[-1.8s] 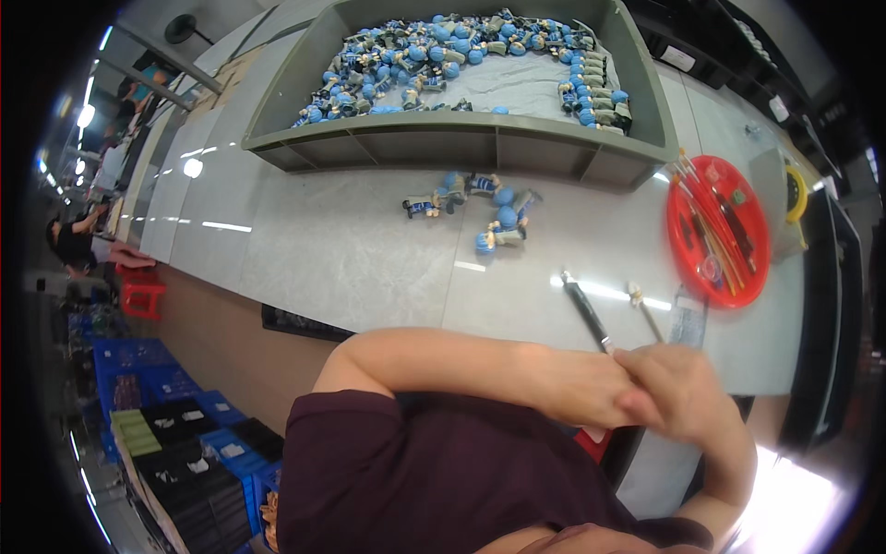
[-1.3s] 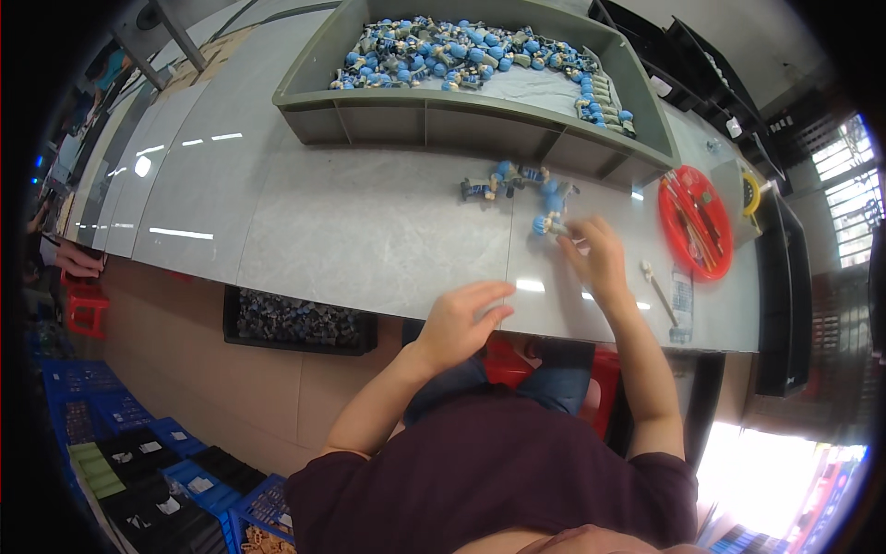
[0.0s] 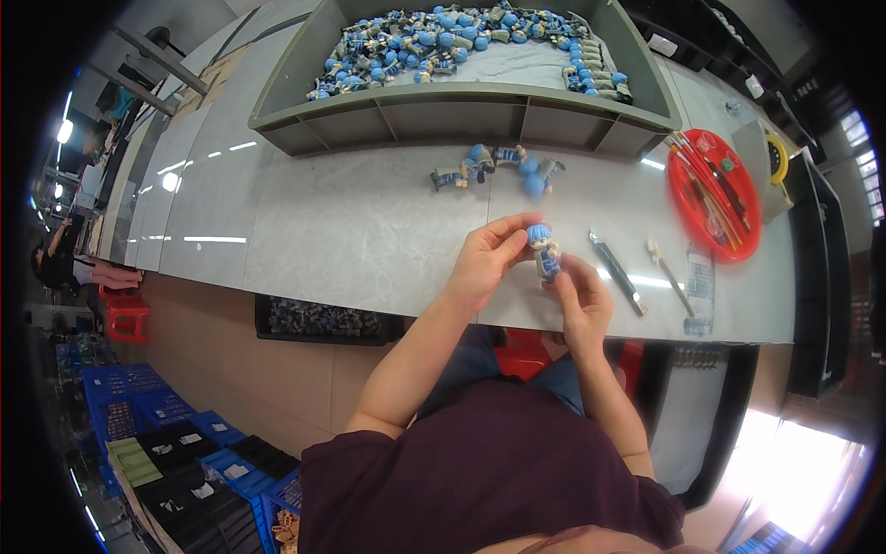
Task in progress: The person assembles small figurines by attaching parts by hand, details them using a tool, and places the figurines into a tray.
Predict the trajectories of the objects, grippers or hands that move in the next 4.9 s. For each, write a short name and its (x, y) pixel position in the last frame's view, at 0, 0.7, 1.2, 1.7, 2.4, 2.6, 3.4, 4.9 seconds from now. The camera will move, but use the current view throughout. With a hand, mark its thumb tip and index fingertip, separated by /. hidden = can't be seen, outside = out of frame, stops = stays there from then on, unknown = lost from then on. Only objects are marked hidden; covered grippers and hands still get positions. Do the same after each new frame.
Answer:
right hand: (558, 278)/(561, 256) (534, 281)/(557, 251) (535, 284)/(559, 257) (533, 284)/(559, 258) (531, 288)/(561, 261) (535, 284)/(564, 258) stops

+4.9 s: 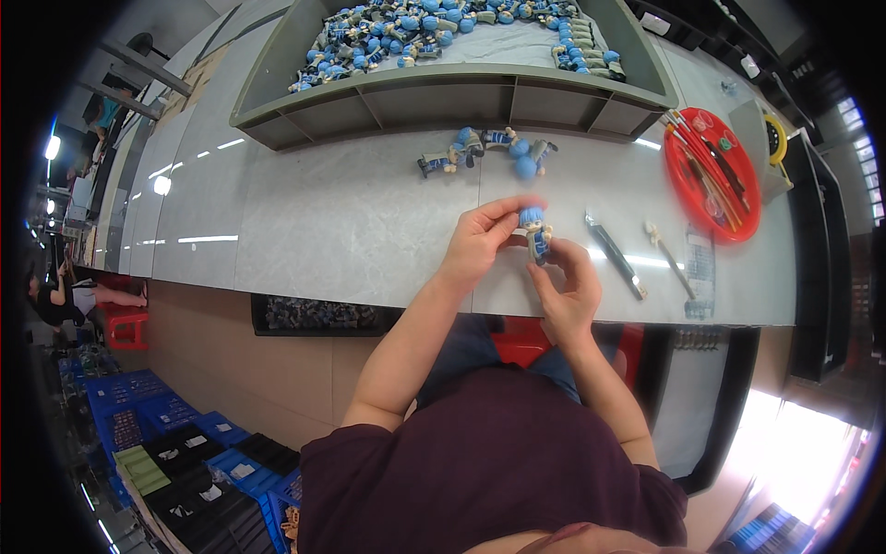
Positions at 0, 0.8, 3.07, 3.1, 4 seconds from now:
blue-haired figurine: (536, 234) (539, 231) (533, 231) (534, 230) (735, 357)
left hand: (517, 216)/(537, 200) (515, 213)/(530, 196) (515, 214)/(529, 199) (515, 215)/(530, 199) (519, 259)/(526, 235)
right hand: (533, 268)/(553, 241) (545, 261)/(553, 233) (534, 265)/(550, 232) (536, 264)/(550, 232) (729, 364)/(735, 365)

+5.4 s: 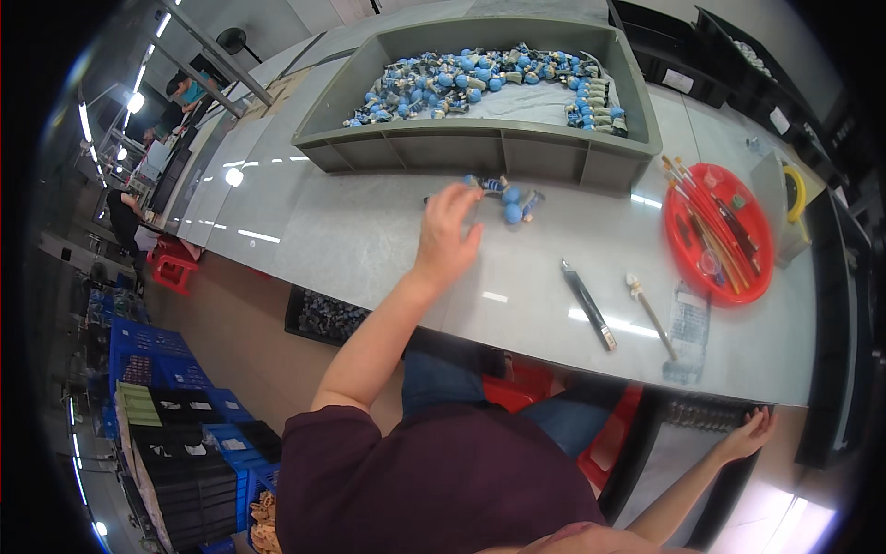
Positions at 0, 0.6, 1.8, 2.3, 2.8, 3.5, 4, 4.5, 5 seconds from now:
blue-haired figurine: (469, 187) (478, 256) (505, 255) (506, 258) (509, 258) (509, 257) (510, 257) (509, 260) (515, 269)
left hand: (483, 231)/(484, 203) (481, 265)/(483, 229) (496, 243)/(508, 228) (496, 245)/(510, 230) (497, 247)/(509, 230) (500, 251)/(511, 234) (501, 254)/(513, 233) (503, 253)/(514, 239) (510, 260)/(526, 245)
right hand: (762, 416)/(774, 413) (505, 310)/(517, 278) (503, 295)/(521, 270) (504, 294)/(522, 270) (510, 293)/(525, 269) (519, 291)/(526, 268) (527, 288)/(530, 267) (539, 286)/(534, 268) (656, 311)/(666, 299)

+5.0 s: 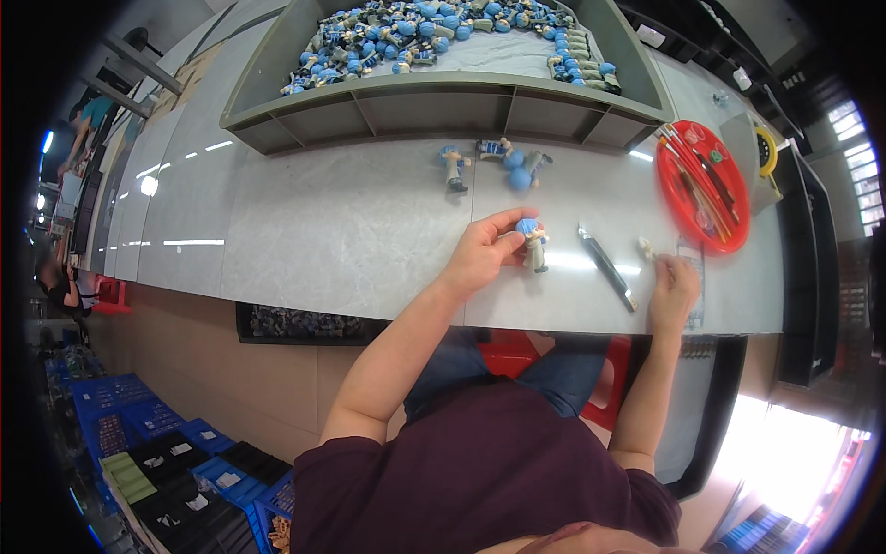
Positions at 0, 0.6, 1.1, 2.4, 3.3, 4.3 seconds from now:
blue-haired figurine: (533, 244) (533, 248) (532, 251) (537, 245) (531, 240) (503, 188)
wooden stick tool with white tip: (658, 263) (586, 253) (587, 248) (645, 244) (649, 261) (649, 261)
left hand: (524, 233)/(535, 214) (523, 238)/(540, 223) (524, 238)/(541, 224) (534, 234)/(536, 218) (518, 222)/(529, 209) (490, 181)/(503, 160)
right hand: (661, 266)/(668, 254) (570, 251)/(577, 251) (578, 249)/(584, 249) (648, 245)/(648, 238) (536, 275)/(559, 248) (571, 391)/(582, 390)

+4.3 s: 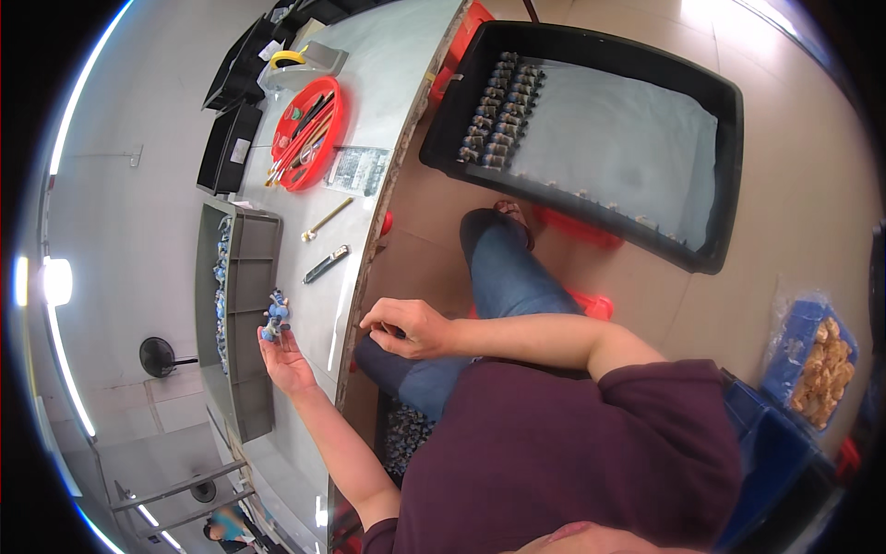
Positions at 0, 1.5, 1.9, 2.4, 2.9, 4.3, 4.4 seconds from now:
blue-haired figurine: (274, 330) (395, 155) (461, 213) (475, 209) (491, 225) hidden hidden
black tray with white liner and rows of figurines: (595, 141) (589, 106) (600, 131) (597, 133) (620, 110) (676, 153) (676, 153)
left hand: (261, 342)/(260, 327) (389, 145)/(414, 148) (460, 199)/(473, 196) (469, 177)/(475, 190) (499, 186)/(504, 190) (320, 194)/(314, 171) (311, 187)/(304, 165)
right hand: (376, 334)/(368, 327) (465, 61)/(463, 52) (606, 101)/(602, 85) (594, 207)/(610, 190) (617, 161)/(628, 165) (330, 73)/(324, 79) (327, 75)/(321, 81)

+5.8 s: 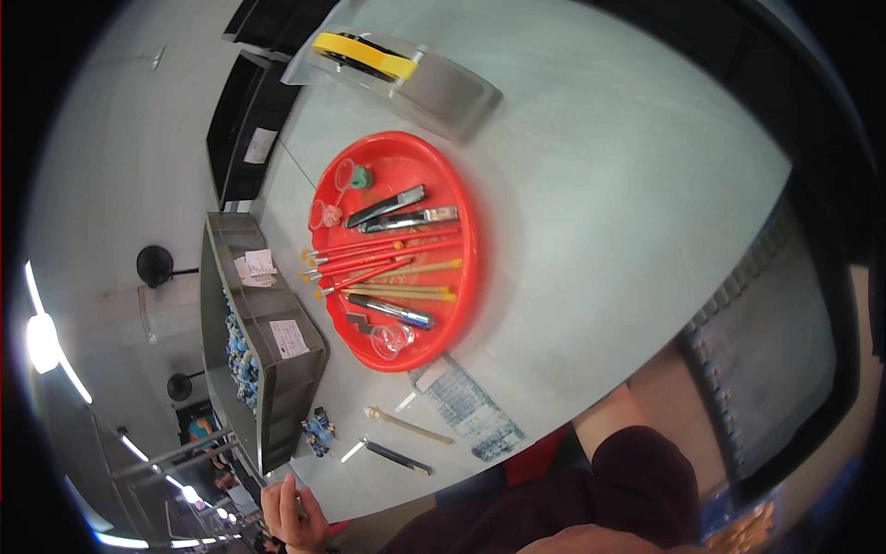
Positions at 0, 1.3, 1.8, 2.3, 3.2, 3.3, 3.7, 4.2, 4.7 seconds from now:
blue-haired figurine: hidden hidden hidden (455, 520) (475, 436) (473, 393) (475, 366) (496, 440) (485, 452)
black tray with white liner and rows of figurines: (773, 353) (773, 353) (773, 353) (773, 353) (773, 353) (773, 353) (773, 353) (763, 367) (749, 354)
left hand: (300, 491)/(290, 476) (371, 553)/(360, 548) (458, 512)/(463, 507) (463, 506)/(467, 500) (480, 429)/(476, 411) (478, 369)/(476, 357) (473, 340)/(471, 335) (502, 416)/(501, 402) (488, 429)/(490, 418)
right hand: (493, 153)/(493, 146) (542, 296)/(549, 282) (462, 325)/(463, 303) (448, 365)/(457, 345) (501, 332)/(513, 318) (521, 332)/(531, 317) (583, 317)/(594, 301) (728, 366)/(728, 341) (716, 348)/(710, 329)

